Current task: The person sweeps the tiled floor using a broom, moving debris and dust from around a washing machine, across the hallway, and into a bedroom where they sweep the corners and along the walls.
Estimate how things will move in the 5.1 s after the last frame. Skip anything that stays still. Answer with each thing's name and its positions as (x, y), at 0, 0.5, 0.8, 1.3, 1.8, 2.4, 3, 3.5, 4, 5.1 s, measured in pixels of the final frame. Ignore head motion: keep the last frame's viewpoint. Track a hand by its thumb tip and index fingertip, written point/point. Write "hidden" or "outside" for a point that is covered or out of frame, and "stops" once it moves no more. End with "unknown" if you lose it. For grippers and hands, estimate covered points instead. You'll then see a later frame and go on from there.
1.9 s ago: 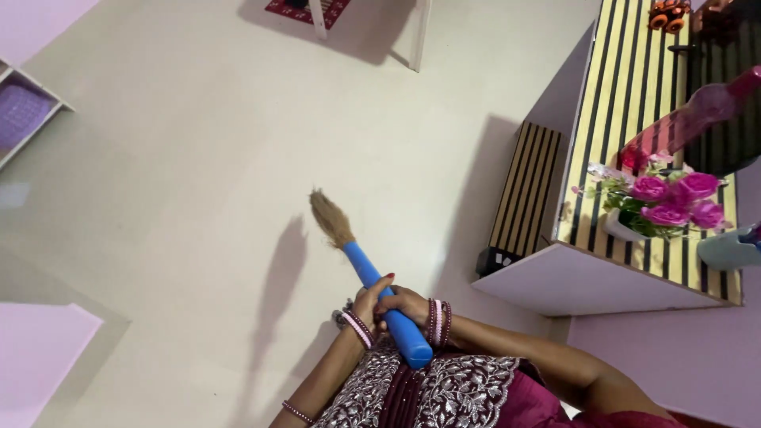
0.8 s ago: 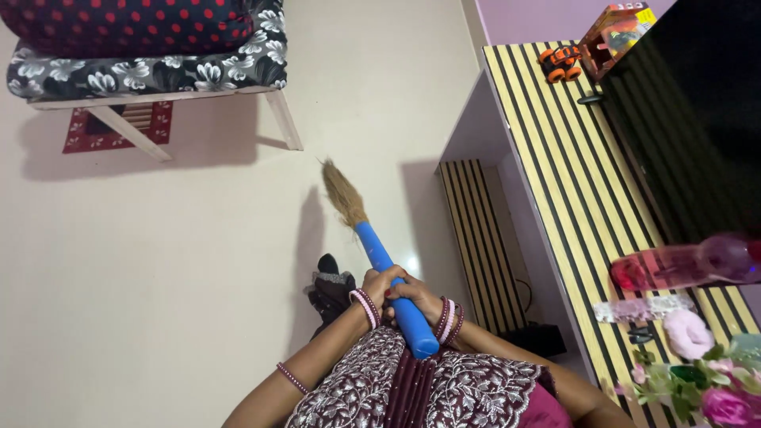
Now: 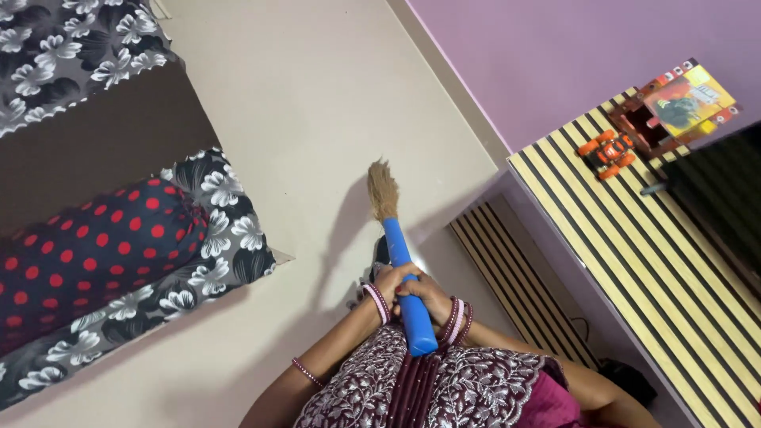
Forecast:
grass broom with blue handle: (396, 243) (365, 75) (410, 31) (438, 77) (417, 82) (447, 118) (387, 31) (416, 48) outside outside
left hand: (416, 268)/(416, 277) (391, 100)/(390, 115) (414, 67)/(412, 79) (412, 96)/(406, 109) (407, 110)/(408, 119) (420, 133)/(414, 146) (399, 68)/(394, 82) (416, 66)/(411, 80) outside/(341, 5) outside
right hand: (404, 290)/(398, 277) (379, 112)/(375, 119) (396, 47)/(392, 56) (389, 81)/(407, 105) (389, 100)/(407, 114) (404, 116)/(407, 134) (385, 50)/(390, 63) (394, 58)/(396, 74) outside outside

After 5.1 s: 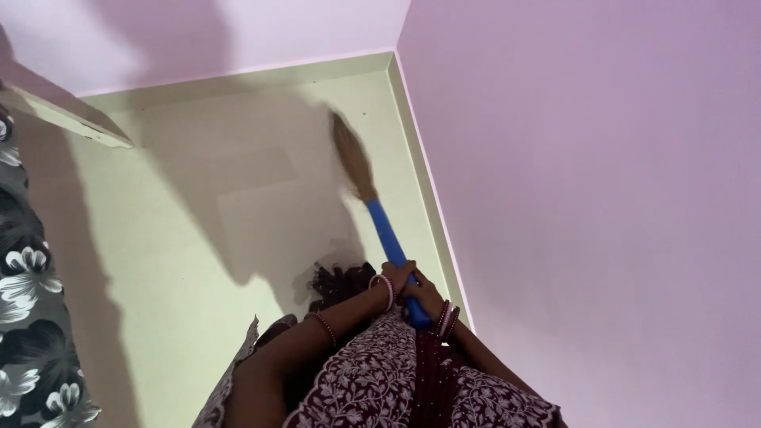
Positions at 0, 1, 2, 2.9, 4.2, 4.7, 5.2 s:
grass broom with blue handle: (379, 219) (387, 162) (384, 119) (238, 126) (163, 261) (193, 160) (86, 66)
left hand: (412, 262)/(401, 272) (419, 204)/(400, 207) (415, 150)/(399, 159) (298, 127)/(310, 142) (180, 225)/(191, 250) (240, 88)/(237, 98) (154, 53)/(139, 49)
right hand: (403, 289)/(403, 267) (405, 217)/(405, 206) (398, 155)/(399, 153) (308, 132)/(301, 136) (189, 236)/(199, 240) (240, 98)/(237, 113) (145, 66)/(131, 58)

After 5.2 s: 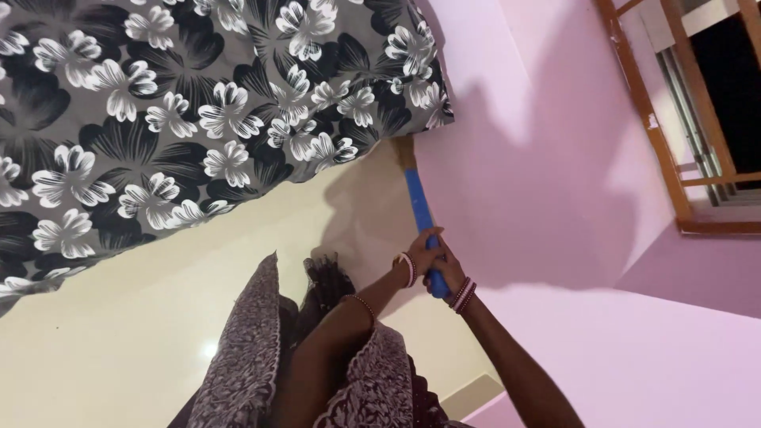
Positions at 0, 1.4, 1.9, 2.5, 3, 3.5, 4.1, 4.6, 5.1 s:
grass broom with blue handle: (417, 199) (340, 369) outside outside outside outside (71, 413) outside (108, 347)
left hand: (444, 254)/(444, 233) (368, 410)/(369, 411) outside outside outside outside outside/(140, 418) outside (180, 368)/(173, 369)
right hand: (430, 261)/(434, 233) outside/(347, 421) outside outside outside outside outside outside (143, 427)/(152, 396)

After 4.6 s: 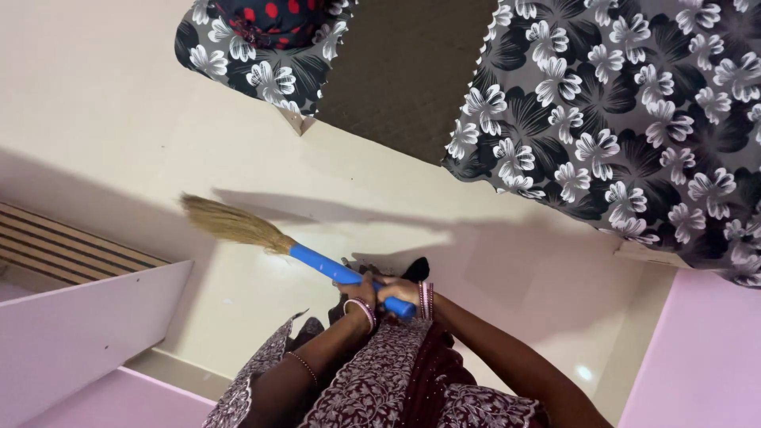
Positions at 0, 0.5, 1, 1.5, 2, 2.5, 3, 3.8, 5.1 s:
grass broom with blue handle: (307, 257) (462, 242) (558, 323) (460, 201) (464, 227) (414, 213) (523, 267) (561, 234) (416, 312)
left hand: (368, 271)/(340, 280) (489, 296)/(461, 286) (517, 359)/(504, 336) (459, 238)/(447, 241) (451, 280)/(436, 254) (426, 262)/(400, 244) (501, 318)/(486, 290) (559, 261)/(540, 253) (479, 288)/(466, 301)
right hand: (379, 296)/(369, 278) (478, 318)/(475, 299) (506, 345)/(514, 339) (443, 242)/(446, 231) (430, 292)/(451, 280) (417, 265)/(423, 249) (485, 330)/(498, 319) (561, 269)/(557, 255) (521, 328)/(486, 304)

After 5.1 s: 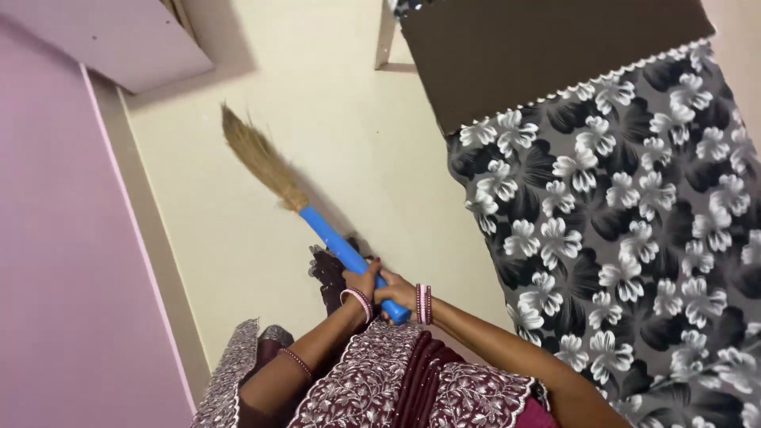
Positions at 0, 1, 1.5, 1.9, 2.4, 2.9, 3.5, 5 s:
grass broom with blue handle: (316, 221) (259, 202) (287, 122) (249, 117) (320, 61) (236, 50) outside outside
left hand: (377, 259)/(358, 265) (326, 194)/(327, 214) (331, 126)/(341, 140) (316, 109)/(322, 137) (367, 68)/(376, 85) (302, 38)/(306, 72) outside outside
right hand: (375, 298)/(370, 265) (329, 216)/(317, 204) (320, 142)/(322, 141) (323, 114)/(311, 110) (353, 72)/(351, 76) (303, 35)/(295, 47) outside outside

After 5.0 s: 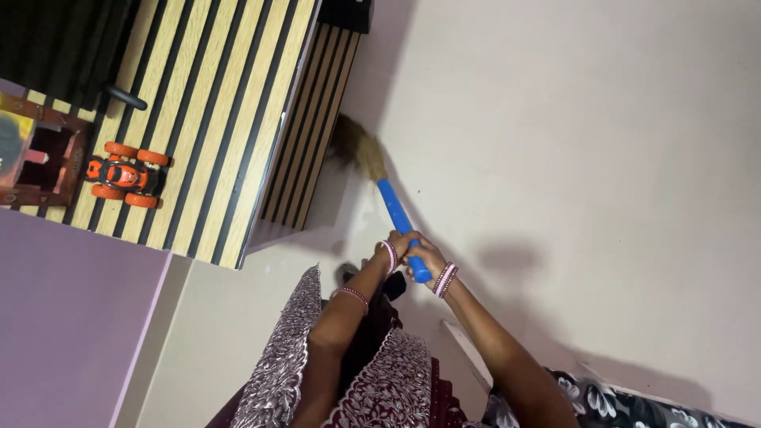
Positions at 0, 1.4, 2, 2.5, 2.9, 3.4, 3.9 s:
grass broom with blue handle: (388, 196) (289, 371) (300, 389) (334, 406) (370, 354) (361, 391) outside
left hand: (421, 232)/(415, 241) (366, 411)/outside outside outside outside/(347, 424) outside/(309, 418) outside
right hand: (409, 253)/(405, 238) outside outside outside outside/(347, 419) outside outside

